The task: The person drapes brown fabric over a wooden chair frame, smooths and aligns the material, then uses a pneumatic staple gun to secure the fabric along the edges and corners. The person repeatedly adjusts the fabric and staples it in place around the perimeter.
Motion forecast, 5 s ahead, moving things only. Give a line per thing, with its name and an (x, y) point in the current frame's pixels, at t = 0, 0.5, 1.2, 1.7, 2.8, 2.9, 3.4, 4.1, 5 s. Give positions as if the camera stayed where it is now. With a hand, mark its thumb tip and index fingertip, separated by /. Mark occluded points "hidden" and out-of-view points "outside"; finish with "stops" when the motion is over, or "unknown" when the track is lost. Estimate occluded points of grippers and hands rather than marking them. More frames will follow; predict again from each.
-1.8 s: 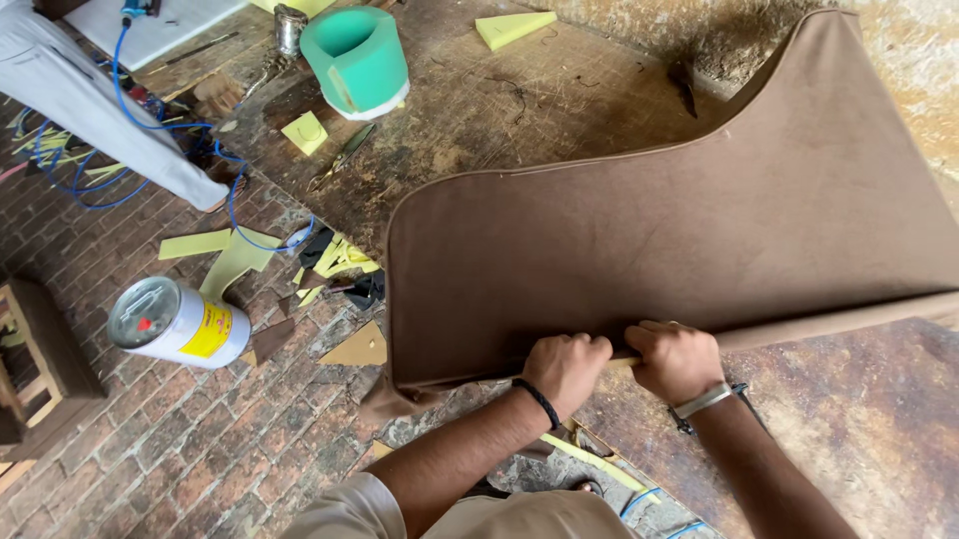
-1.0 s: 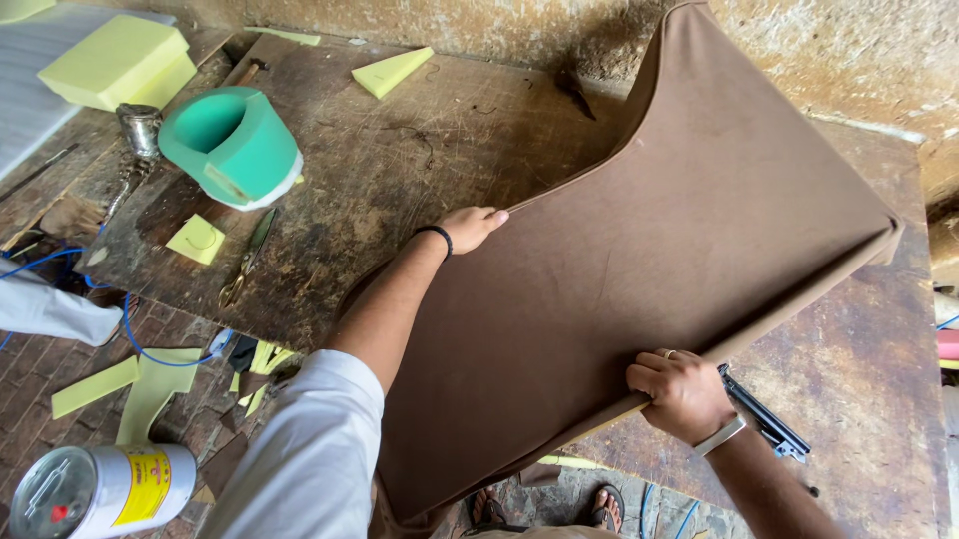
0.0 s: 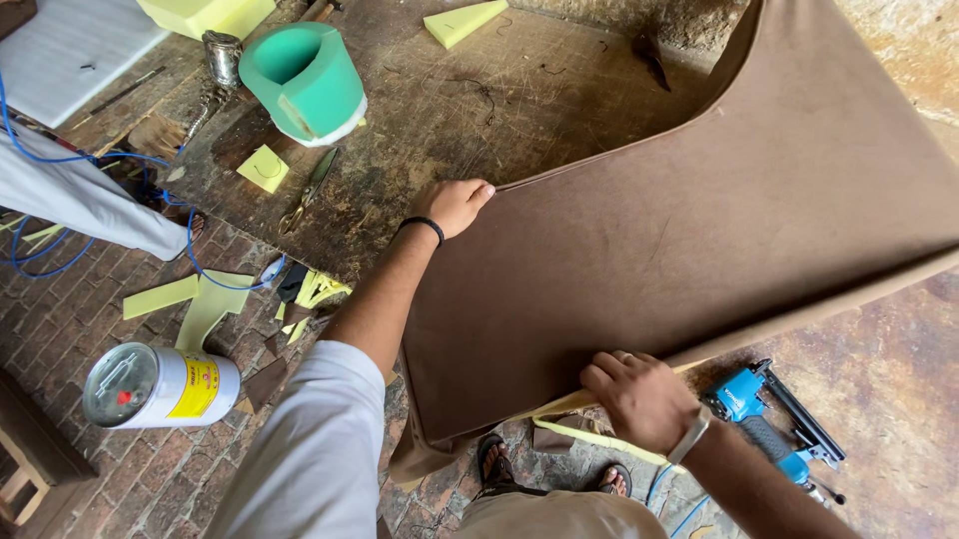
brown fabric-covered chair side panel: (697, 217) (691, 220) (707, 211) (712, 213) (731, 206) (746, 187) (730, 223) (707, 235) (582, 250)
blue pneumatic staple gun: (772, 424) (772, 424) (778, 407) (766, 443) (820, 430) (820, 423) (846, 448) (804, 442) (804, 442)
left hand: (491, 188)/(487, 191) (568, 274)/(563, 224) (612, 354)/(641, 287) (613, 354)/(639, 284) (644, 361)/(646, 283) (665, 348)/(653, 272) (756, 349)/(741, 272) (748, 361)/(738, 301) (415, 296)/(442, 265)
right hand: (593, 403)/(598, 383) (590, 376)/(597, 372) (698, 417)/(749, 385) (710, 431)/(726, 434) (779, 434)/(796, 407) (779, 432)/(795, 408) (786, 464)/(812, 419) (895, 295)/(916, 271) (698, 415)/(731, 374)

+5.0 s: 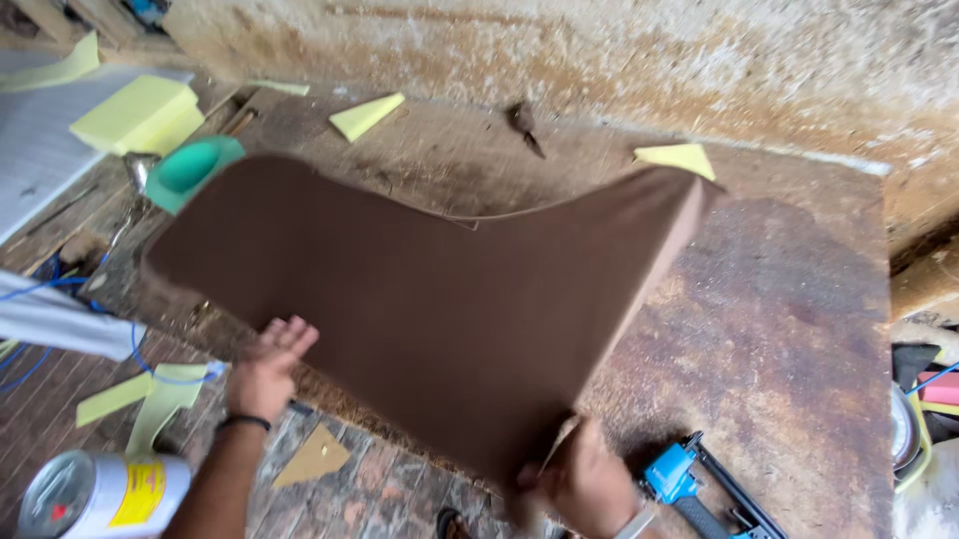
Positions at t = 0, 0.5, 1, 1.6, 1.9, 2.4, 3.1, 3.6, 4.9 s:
brown fabric-covered chair side panel: (442, 307) (391, 317) (351, 278) (352, 264) (349, 273) (350, 299) (333, 305) (330, 295) (342, 276)
left hand: (294, 362)/(319, 330) (435, 445)/(393, 395) (256, 351)/(257, 322) (444, 354)/(435, 310) (451, 359)/(440, 314) outside/(486, 478) (448, 494)/(453, 489) (428, 476)/(434, 469) (450, 430)/(384, 394)
right hand: (552, 458)/(583, 414) (579, 250)/(603, 242) (522, 411)/(537, 394) (481, 364)/(464, 375) (473, 374)/(461, 384) (478, 389)/(463, 401) (466, 386)/(451, 404) (463, 407)/(448, 414) (430, 428)/(424, 444)

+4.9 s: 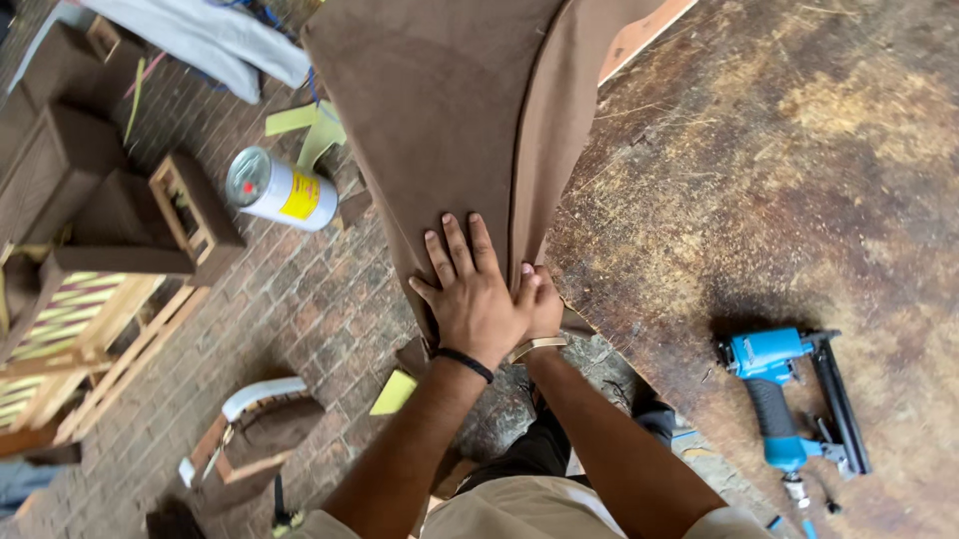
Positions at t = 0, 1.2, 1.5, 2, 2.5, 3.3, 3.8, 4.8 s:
brown fabric-covered chair side panel: (450, 67) (476, 110) (480, 117) (481, 127) (481, 121) (512, 33) (501, 16) (499, 9)
blue pneumatic staple gun: (790, 397) (790, 397) (844, 410) (660, 328) (561, 314) (671, 268) (645, 272) (645, 272)
left hand: (532, 278)/(469, 220) (497, 303)/(456, 245) (500, 306)/(461, 247) (502, 299)/(464, 240) (501, 288)/(470, 231) (536, 260)/(497, 192) (543, 132)/(523, 69) (544, 77)/outside
right hand: (527, 267)/(519, 279) (710, 359)/(728, 342) (780, 410)/(854, 377) (634, 349)/(648, 331) (559, 327)/(549, 312) (634, 284)/(671, 242) (596, 104)/(578, 102) (541, 109)/(542, 136)

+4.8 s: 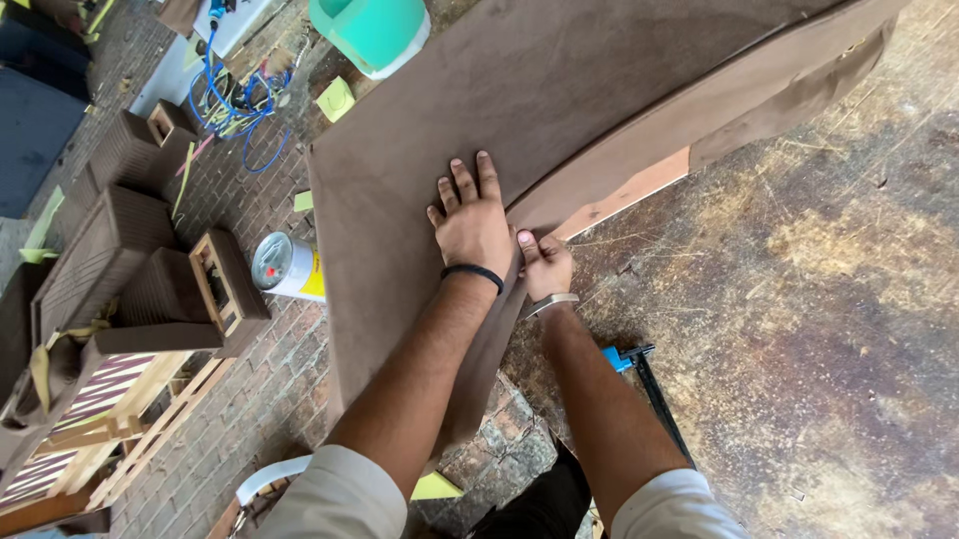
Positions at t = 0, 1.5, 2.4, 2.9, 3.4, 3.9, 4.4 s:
brown fabric-covered chair side panel: (465, 157) (453, 167) (445, 168) stops
blue pneumatic staple gun: (641, 386) (641, 386) (627, 389) (551, 284) (553, 292) (549, 275) (563, 272)
left hand: (513, 225)/(476, 149) (497, 220)/(487, 161) (496, 217)/(486, 158) (495, 218)/(483, 158) (492, 217)/(484, 158) (495, 216)/(485, 159) (493, 223)/(485, 166)
right hand: (522, 233)/(525, 257) (550, 273)/(551, 269) (597, 408)/(640, 371) (533, 299)/(532, 288) (535, 302)/(533, 292) (528, 296)/(527, 272) (538, 288)/(542, 268)

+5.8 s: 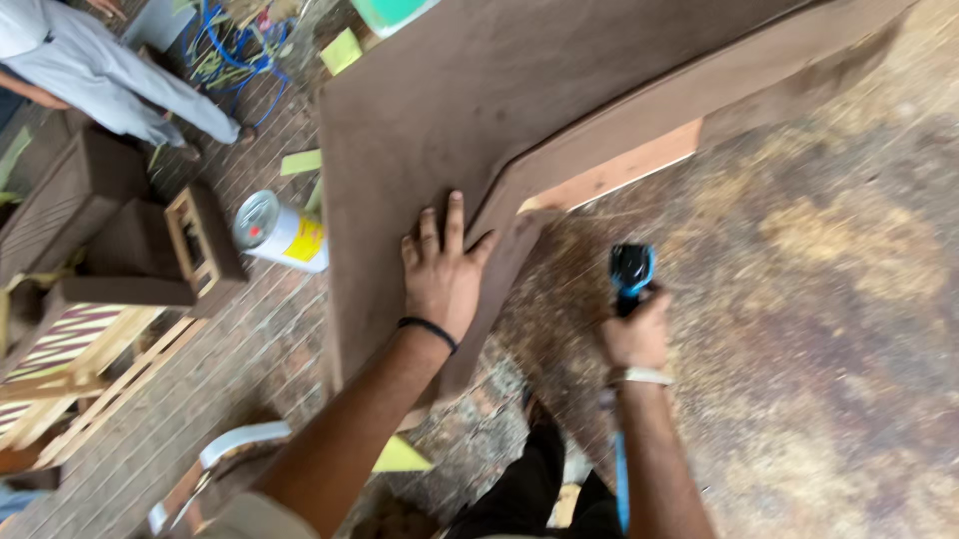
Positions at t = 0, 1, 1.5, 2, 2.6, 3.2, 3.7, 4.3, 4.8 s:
brown fabric-covered chair side panel: (442, 120) (411, 124) (418, 132) (439, 130) (440, 133) (443, 144) (437, 148) (447, 139) (447, 141)
blue pneumatic staple gun: (632, 287) (527, 296) (543, 333) (540, 368) (524, 396) (525, 397) (547, 366) (553, 352) (553, 352)
left hand: (475, 260)/(497, 228) (431, 345)/(430, 307) (438, 377)/(425, 350) (444, 403)/(433, 367) (450, 399)/(446, 378) (450, 403)/(437, 402) (447, 413)/(445, 409) (435, 234)/(409, 196) (435, 235)/(408, 196)
right hand: (617, 301)/(658, 276) (501, 292)/(502, 288) (501, 324)/(500, 316) (498, 355)/(498, 346) (495, 374)/(494, 368) (499, 381)/(498, 372) (526, 368)/(545, 354) (467, 338)/(470, 326) (475, 340)/(481, 326)

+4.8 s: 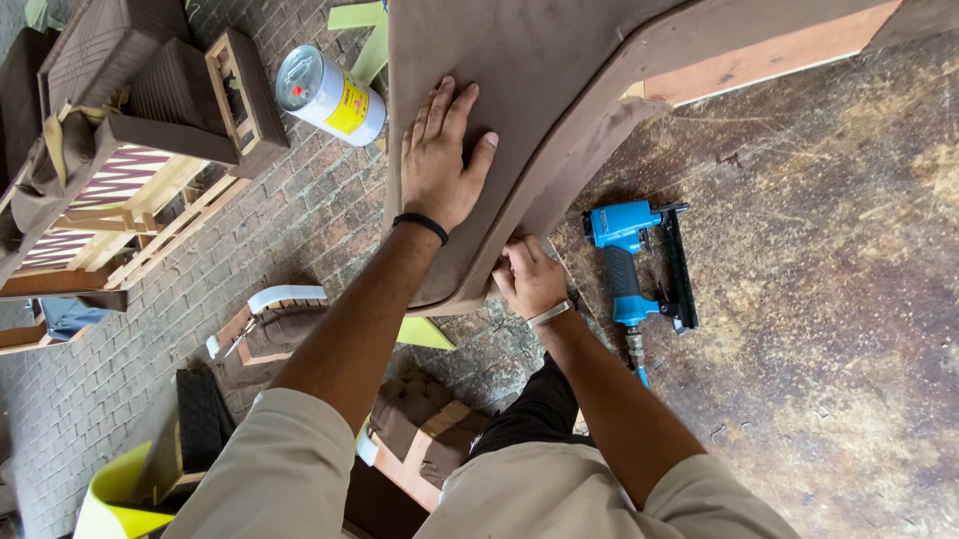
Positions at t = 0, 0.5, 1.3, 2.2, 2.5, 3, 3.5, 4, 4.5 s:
brown fabric-covered chair side panel: (524, 30) (524, 35) (527, 40) (506, 40) (494, 35) (497, 43) (498, 55) (496, 20) outside
left hand: (489, 137)/(469, 85) (488, 140)/(468, 87) (507, 166)/(484, 111) (489, 227)/(478, 181) (476, 243)/(464, 193) (473, 245)/(462, 194) (478, 243)/(465, 191) (494, 248)/(476, 202) (471, 224)/(458, 176)
right hand: (499, 264)/(508, 251) (494, 266)/(502, 255) (524, 250)/(526, 247) (511, 217)/(518, 207) (507, 213)/(515, 204) (505, 213)/(505, 206) (518, 215)/(523, 209) (538, 252)/(540, 243) (571, 273)/(584, 258)

